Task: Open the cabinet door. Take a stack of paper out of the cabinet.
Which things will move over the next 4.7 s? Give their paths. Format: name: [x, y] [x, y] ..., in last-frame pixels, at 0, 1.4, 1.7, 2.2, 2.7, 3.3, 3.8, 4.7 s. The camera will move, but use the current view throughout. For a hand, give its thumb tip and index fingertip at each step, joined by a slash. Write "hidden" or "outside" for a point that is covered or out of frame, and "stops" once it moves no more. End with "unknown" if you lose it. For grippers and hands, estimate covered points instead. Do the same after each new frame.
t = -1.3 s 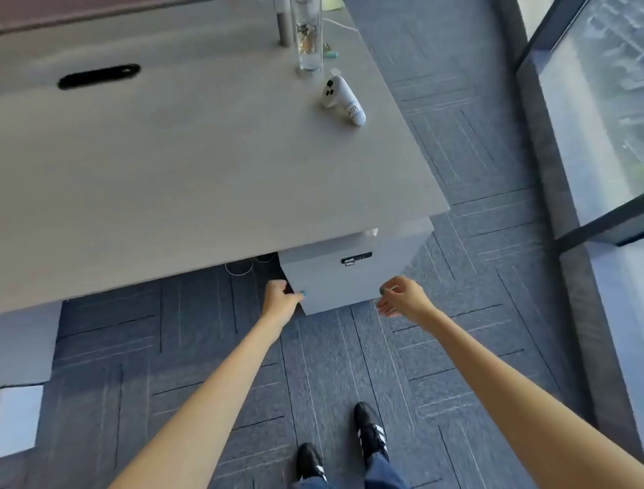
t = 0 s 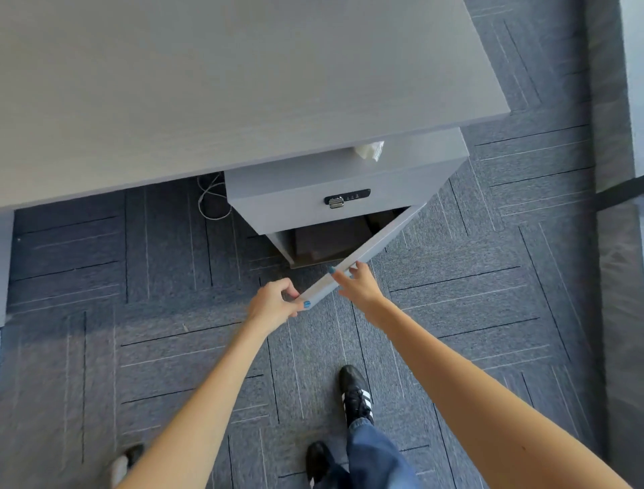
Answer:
grey cabinet door: [362, 256] [428, 275] [452, 272] [471, 238] stops
left hand: [308, 306]/[297, 306] [348, 289]/[353, 292] [354, 276]/[358, 279] [336, 257]/[339, 260] [318, 245]/[300, 236] [314, 237]/[297, 236] [318, 234]/[315, 235] [309, 247]/[299, 238]
right hand: [328, 271]/[347, 268] [438, 331]/[452, 301] [426, 315]/[429, 286] [372, 269]/[363, 255] [352, 247]/[349, 233] [350, 238]/[357, 227] [354, 235]/[357, 227] [350, 239]/[351, 235]

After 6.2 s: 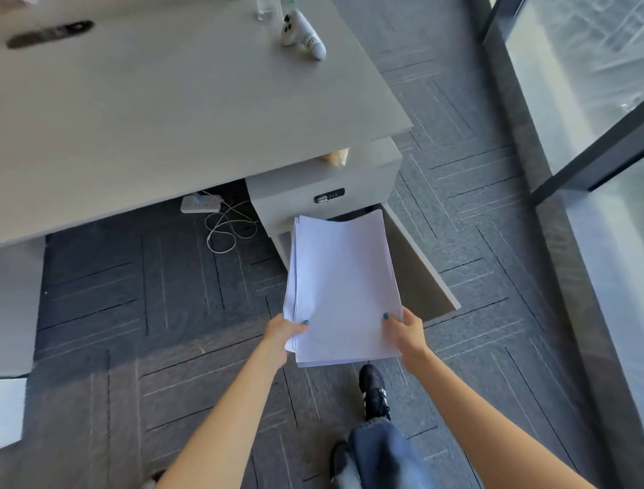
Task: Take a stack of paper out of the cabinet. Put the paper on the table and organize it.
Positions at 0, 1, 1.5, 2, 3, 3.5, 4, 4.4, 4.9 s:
stack of white paper: [343, 289] outside outside outside outside outside outside outside outside
left hand: [312, 327]/[302, 318] [86, 52]/[121, 88] [85, 64]/[93, 53] [62, 28]/[58, 19] [57, 22]/[65, 11] outside outside outside outside
right hand: [387, 321]/[379, 312] [259, 74]/[254, 81] [193, 29]/[189, 25] [151, 17]/[152, 18] outside outside outside outside outside

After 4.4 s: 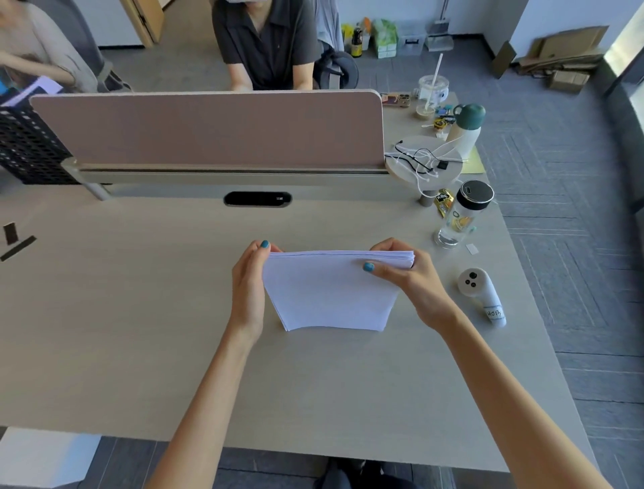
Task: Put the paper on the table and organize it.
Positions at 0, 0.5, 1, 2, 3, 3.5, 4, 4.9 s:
stack of white paper: [335, 290] [333, 291] [331, 276] [341, 283] [337, 274] stops
left hand: [267, 247]/[279, 263] [303, 287]/[312, 255] [310, 225]/[318, 215] [323, 235]/[302, 233] [291, 291]/[286, 287] [290, 292]/[294, 280] [325, 264]/[327, 245] [330, 270]/[329, 255]
right hand: [368, 267]/[372, 265] [368, 284]/[357, 268] [355, 234]/[353, 227] [367, 240]/[375, 236] [369, 310]/[382, 290] [368, 303]/[379, 279] [346, 268]/[352, 246] [343, 272]/[348, 254]

